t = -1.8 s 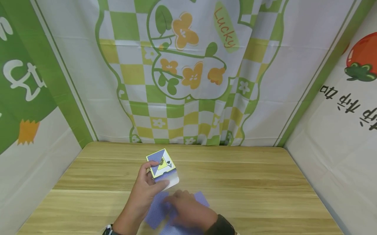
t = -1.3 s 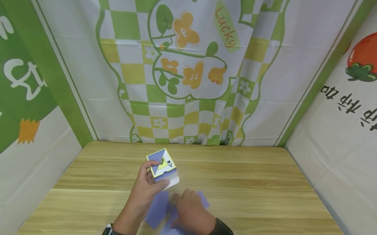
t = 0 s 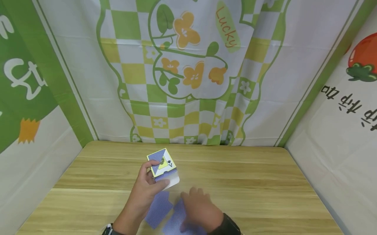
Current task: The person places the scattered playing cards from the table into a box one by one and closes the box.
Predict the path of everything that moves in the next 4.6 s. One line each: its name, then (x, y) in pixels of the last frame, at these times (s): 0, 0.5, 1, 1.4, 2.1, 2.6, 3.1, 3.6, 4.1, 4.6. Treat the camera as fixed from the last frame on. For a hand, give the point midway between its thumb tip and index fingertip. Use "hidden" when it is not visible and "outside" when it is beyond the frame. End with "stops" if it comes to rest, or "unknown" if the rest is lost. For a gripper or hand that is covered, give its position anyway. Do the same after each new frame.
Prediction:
blue-backed playing card: (191, 201) (184, 202) (185, 200) (186, 198) (187, 195) (192, 188) (195, 176) (185, 174) (172, 187) (171, 182)
right hand: (177, 211) (176, 202) (184, 201) (184, 200) (182, 184) (181, 176) (189, 168) (180, 174) (170, 188) (168, 182)

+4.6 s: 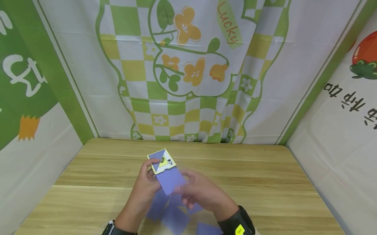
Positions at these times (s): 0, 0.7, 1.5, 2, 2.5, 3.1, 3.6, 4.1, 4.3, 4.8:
playing card box: (162, 162) (170, 166) (165, 164) (162, 162) stops
blue-backed playing card: (209, 229) (209, 229) (209, 229) (200, 227) (197, 222) (190, 206) stops
blue-backed playing card: (195, 209) (195, 209) (195, 209) (198, 198) hidden hidden hidden hidden hidden hidden
blue-backed playing card: (176, 220) (176, 220) (176, 220) (176, 220) (176, 220) (167, 212) stops
blue-backed playing card: (180, 198) (180, 198) (180, 198) (180, 198) (181, 197) (181, 187) (178, 186) (174, 189) stops
left hand: (157, 169) (165, 172) (162, 170) (159, 168) stops
right hand: (169, 180) (176, 173) (182, 184) (191, 218) (190, 213) (183, 198) (171, 185) (170, 186) (172, 192) (170, 191)

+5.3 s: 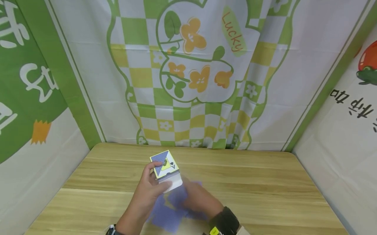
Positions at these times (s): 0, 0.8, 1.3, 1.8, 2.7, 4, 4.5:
playing card box: (165, 166) (167, 167) (170, 168) (172, 169) (174, 169) (177, 172) (177, 172)
blue-backed playing card: (194, 211) (191, 208) (185, 201) (185, 195) (181, 186) hidden hidden
left hand: (161, 172) (164, 174) (166, 174) (168, 176) (169, 178) (174, 179) (173, 178)
right hand: (173, 189) (182, 201) (181, 197) (181, 193) (186, 181) (193, 178) (197, 201)

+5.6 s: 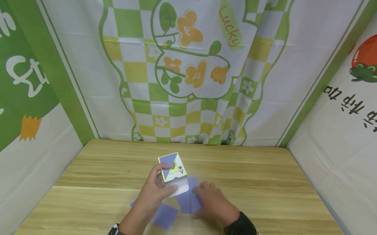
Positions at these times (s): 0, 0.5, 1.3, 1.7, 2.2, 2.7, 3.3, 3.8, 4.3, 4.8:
blue-backed playing card: (180, 200) (180, 199) (180, 198) (180, 198) (180, 199) (180, 198) (181, 165) stops
right hand: (187, 201) (187, 202) (186, 202) (186, 203) (187, 204) (191, 204) (194, 204) (196, 206) (196, 207) (197, 203)

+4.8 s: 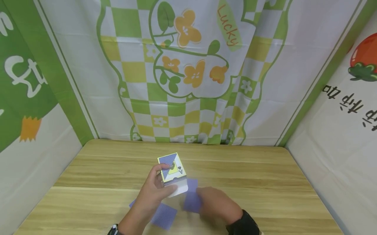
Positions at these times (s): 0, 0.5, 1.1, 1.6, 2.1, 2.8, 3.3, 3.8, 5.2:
playing card box: (172, 168) (170, 167) (168, 166) (168, 166) (168, 165) (165, 164) (166, 164) (167, 165) (163, 164)
blue-backed playing card: (193, 202) (198, 197) (192, 197) (185, 193) (182, 188) (178, 186) (178, 185) (177, 186) hidden
left hand: (168, 175) (165, 173) (164, 172) (164, 172) (163, 173) (161, 171) (161, 171) (163, 173) (159, 170)
right hand: (196, 203) (197, 197) (189, 197) (181, 191) (181, 183) (176, 187) (176, 186) (174, 189) (177, 173)

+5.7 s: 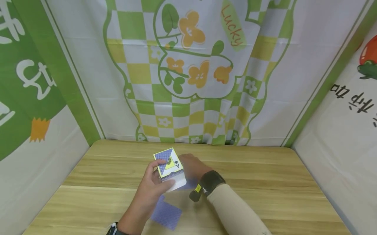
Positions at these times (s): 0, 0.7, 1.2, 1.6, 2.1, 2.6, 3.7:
blue-backed playing card: hidden hidden hidden (192, 174) (206, 180) (206, 191) (189, 197)
blue-backed playing card: (189, 185) (186, 193) (188, 199) (189, 201) (189, 201) (189, 201) hidden
right hand: (168, 174) (176, 170) (171, 175) (182, 175) (197, 180) (194, 189) (182, 189)

